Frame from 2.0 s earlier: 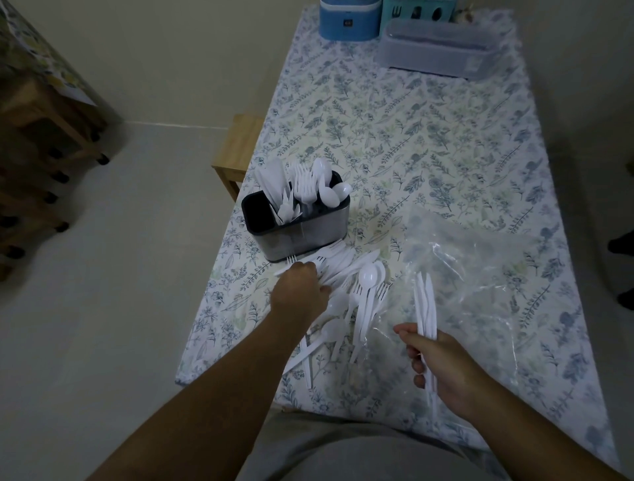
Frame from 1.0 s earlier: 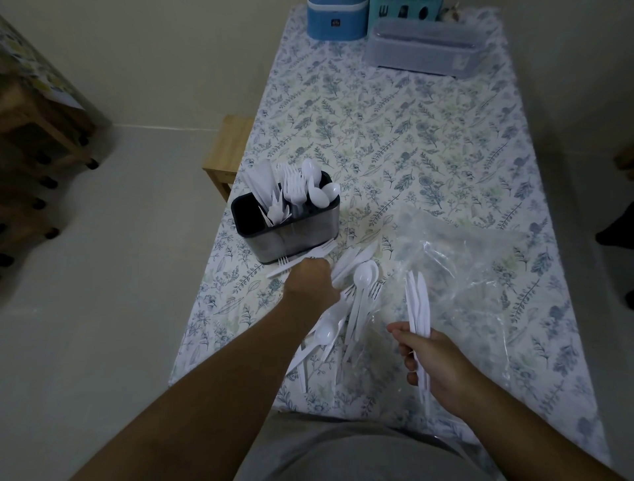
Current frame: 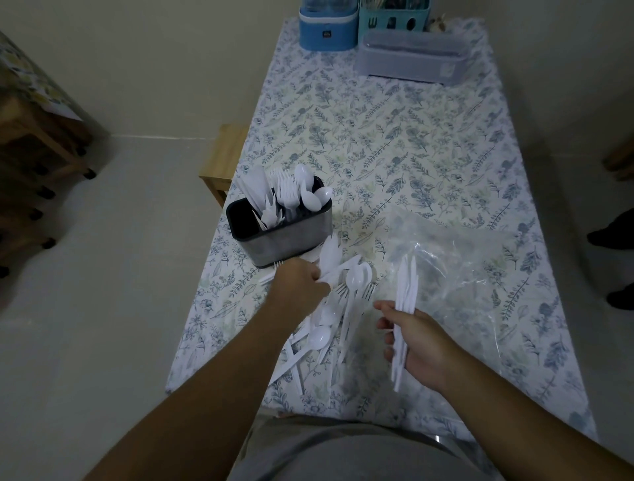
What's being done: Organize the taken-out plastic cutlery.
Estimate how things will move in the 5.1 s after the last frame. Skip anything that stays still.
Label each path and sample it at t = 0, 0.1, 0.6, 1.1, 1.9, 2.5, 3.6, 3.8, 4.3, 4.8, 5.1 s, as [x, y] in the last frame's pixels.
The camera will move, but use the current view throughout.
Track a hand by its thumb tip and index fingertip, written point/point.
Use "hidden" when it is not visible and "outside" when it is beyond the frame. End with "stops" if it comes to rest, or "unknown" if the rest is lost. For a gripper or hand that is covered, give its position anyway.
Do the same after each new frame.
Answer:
bunch of white plastic knives: [404, 317] [391, 310] [390, 306] [381, 303] [377, 310] [386, 306] [386, 304] [397, 301] [387, 304] [393, 311] [403, 320]
few white plastic knives: [330, 263] [339, 278] [355, 297] [360, 293] hidden hidden hidden hidden hidden hidden hidden
white plastic knife: hidden hidden [327, 275] [327, 275] [327, 275] [327, 275] [323, 260] [343, 262] hidden hidden hidden
white plastic spoon: hidden hidden [282, 325] [282, 325] [282, 325] [282, 325] hidden hidden [264, 312] [287, 312] [293, 313]
left hand: [318, 290]/[309, 294] [334, 306]/[328, 316] [346, 329]/[342, 336] [361, 316]/[348, 328] [362, 311]/[361, 321] [314, 272]/[348, 280] [311, 280]/[313, 286] [332, 290]/[338, 294] [271, 323]/[266, 320] [303, 313]/[293, 315] [325, 315]/[318, 291]
right hand: [380, 310]/[371, 308] [362, 296]/[355, 303] [365, 299]/[360, 305] [367, 316]/[353, 313] [363, 323]/[351, 314] [369, 288]/[367, 302] [373, 314]/[372, 318] [368, 296]/[370, 301] [361, 300]/[361, 316] [367, 314]/[363, 314] [375, 320]/[372, 316]

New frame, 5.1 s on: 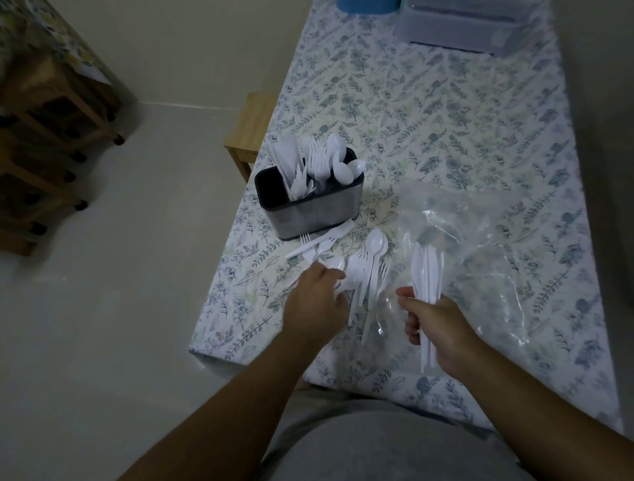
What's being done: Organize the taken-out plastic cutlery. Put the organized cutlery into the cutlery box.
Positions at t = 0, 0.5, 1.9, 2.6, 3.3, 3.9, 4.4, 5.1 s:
bunch of white plastic knives: [428, 303] [434, 307] [452, 303] [423, 227] [341, 216] [280, 199] [246, 132] [258, 162]
left hand: [348, 292]/[342, 267] [385, 316]/[368, 278] [395, 320]/[388, 281] [354, 251]/[374, 252] [343, 247]/[358, 266] [281, 222]/[283, 243] [246, 158]/[253, 149] [260, 185]/[266, 183]
right hand: [399, 300]/[396, 297] [410, 308]/[406, 302] [433, 305]/[429, 307] [391, 228]/[391, 243] [354, 233]/[338, 242] [293, 212]/[279, 228] [254, 151]/[249, 144] [273, 180]/[270, 175]

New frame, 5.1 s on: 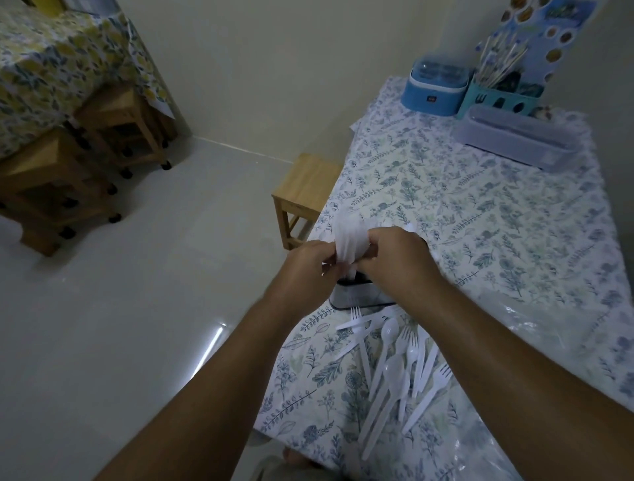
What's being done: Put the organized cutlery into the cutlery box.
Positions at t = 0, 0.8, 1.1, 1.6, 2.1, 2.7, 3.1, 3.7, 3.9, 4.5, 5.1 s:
bunch of white plastic knives: [350, 243] [360, 273] stops
white plastic fork: [369, 318] [369, 318] [374, 317] [390, 348] [430, 364] [425, 381] [426, 371] [431, 390] [435, 389] hidden hidden
left hand: [344, 262]/[348, 261] [352, 314]/[351, 310] [347, 326]/[343, 319] [372, 376]/[373, 385] [388, 359]/[379, 380] [417, 374]/[422, 386] [382, 360]/[372, 370] [371, 347]/[363, 360] [365, 350]/[362, 359] [415, 379]/[425, 385] [419, 378]/[423, 388]
right hand: [358, 261]/[354, 254] [399, 309]/[395, 300] [409, 368]/[403, 361] [401, 352]/[396, 356] [423, 356]/[411, 357] [421, 358]/[400, 363] [434, 359]/[413, 376] [421, 384]/[407, 385] [423, 380]/[411, 379] [416, 372]/[398, 376] [417, 374]/[399, 377]

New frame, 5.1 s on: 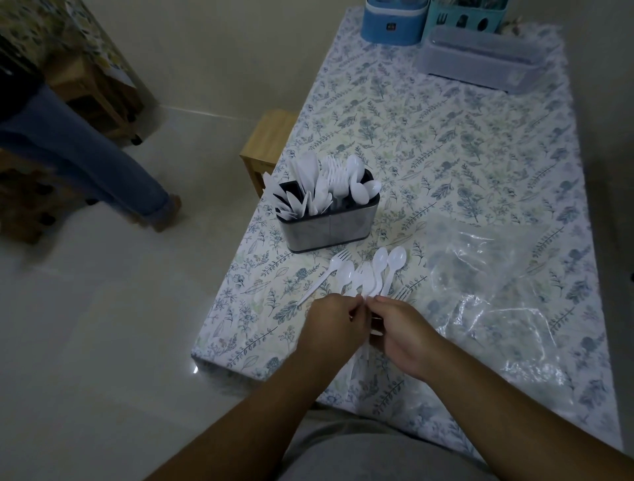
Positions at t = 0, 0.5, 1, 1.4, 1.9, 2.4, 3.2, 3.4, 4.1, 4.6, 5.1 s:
bunch of white plastic forks: [367, 303] [370, 324] [384, 318] [400, 306] [410, 310] [427, 325] [411, 332] [402, 333] [398, 331] [399, 320] [400, 321]
white plastic fork: [323, 278] [332, 270] [344, 280] [405, 301] hidden hidden hidden hidden hidden hidden hidden
white plastic fork: [400, 296] [400, 296] hidden hidden hidden [393, 310] hidden hidden hidden hidden hidden
white plastic fork: hidden hidden hidden [358, 281] [358, 281] [358, 281] [358, 281] [358, 281] [354, 289] [368, 293] hidden
left hand: [363, 301]/[369, 310] [324, 290]/[326, 282] [334, 300]/[338, 289] [378, 323]/[386, 304] [387, 328]/[400, 314] [385, 327]/[380, 316] [380, 323]/[394, 312] [339, 317]/[344, 320] [342, 308]/[333, 300] [361, 313]/[364, 298] [383, 335]/[396, 334]
right hand: [365, 300]/[348, 304] [362, 316]/[358, 326] [380, 306]/[370, 309] [399, 298]/[382, 297] [408, 305]/[394, 305] [423, 319]/[415, 321] [404, 326]/[397, 326] [396, 323]/[392, 327] [392, 323]/[389, 325] [397, 309]/[388, 310] [395, 316]/[391, 313]

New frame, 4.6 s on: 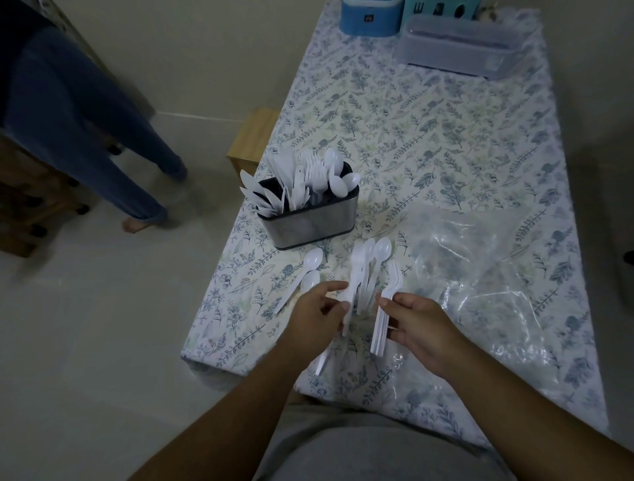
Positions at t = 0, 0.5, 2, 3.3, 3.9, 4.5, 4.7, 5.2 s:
bunch of white plastic forks: [384, 310] [385, 311] [393, 309] [369, 290] [348, 217] [320, 140] [319, 166] [316, 177]
white plastic fork: [356, 283] [356, 283] [361, 298] hidden hidden hidden hidden hidden
left hand: [346, 305]/[350, 291] [369, 326]/[382, 324] [355, 319]/[346, 307] [380, 294]/[373, 288] [347, 232]/[358, 219] [307, 153]/[307, 151] [315, 183]/[307, 163] [300, 240]/[304, 239]
right hand: [382, 300]/[373, 301] [380, 307]/[377, 304] [388, 304]/[382, 301] [372, 304]/[367, 305] [351, 235]/[343, 221] [322, 153]/[316, 144] [318, 180]/[322, 171] [348, 235]/[342, 229]

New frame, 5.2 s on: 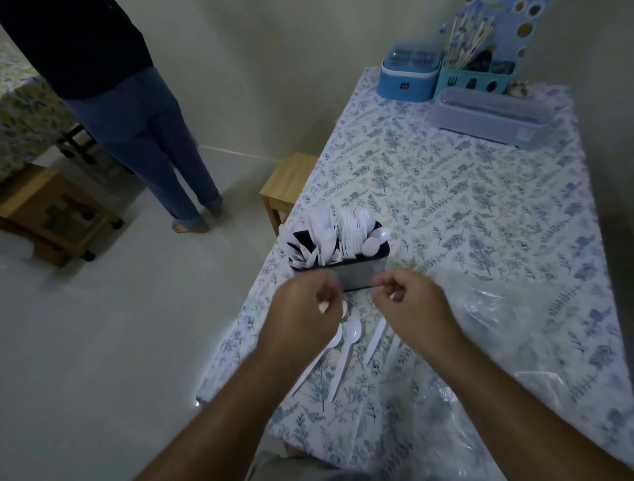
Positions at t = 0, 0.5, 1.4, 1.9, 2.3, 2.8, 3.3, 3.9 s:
white plastic spoon: [340, 311] [338, 319] [392, 373] hidden hidden hidden hidden hidden
white plastic spoon: [317, 359] [317, 359] [390, 378] hidden hidden hidden hidden hidden
white plastic spoon: [344, 356] [344, 356] [344, 356] [365, 351] hidden hidden hidden hidden
white plastic spoon: [375, 339] [375, 339] [375, 339] [375, 339] [375, 339] [407, 344] hidden hidden
white plastic spoon: [392, 352] [392, 352] [392, 352] [392, 352] [392, 352] [392, 352] [438, 338] [489, 373]
bunch of white plastic spoons: hidden hidden hidden [415, 388] [427, 382] [448, 387] [455, 387] [460, 385]
left hand: [329, 299]/[334, 298] [325, 347]/[324, 352] [373, 380]/[377, 380] [356, 359]/[357, 347] [394, 361]/[398, 355] [382, 350]/[389, 328] [411, 350]/[410, 342] [448, 389]/[460, 356]
right hand: [376, 297]/[372, 291] [370, 344]/[369, 338] [386, 352]/[378, 344] [408, 371]/[398, 355] [424, 357]/[415, 350] [439, 359]/[432, 355] [455, 362]/[445, 350] [457, 350]/[425, 365]

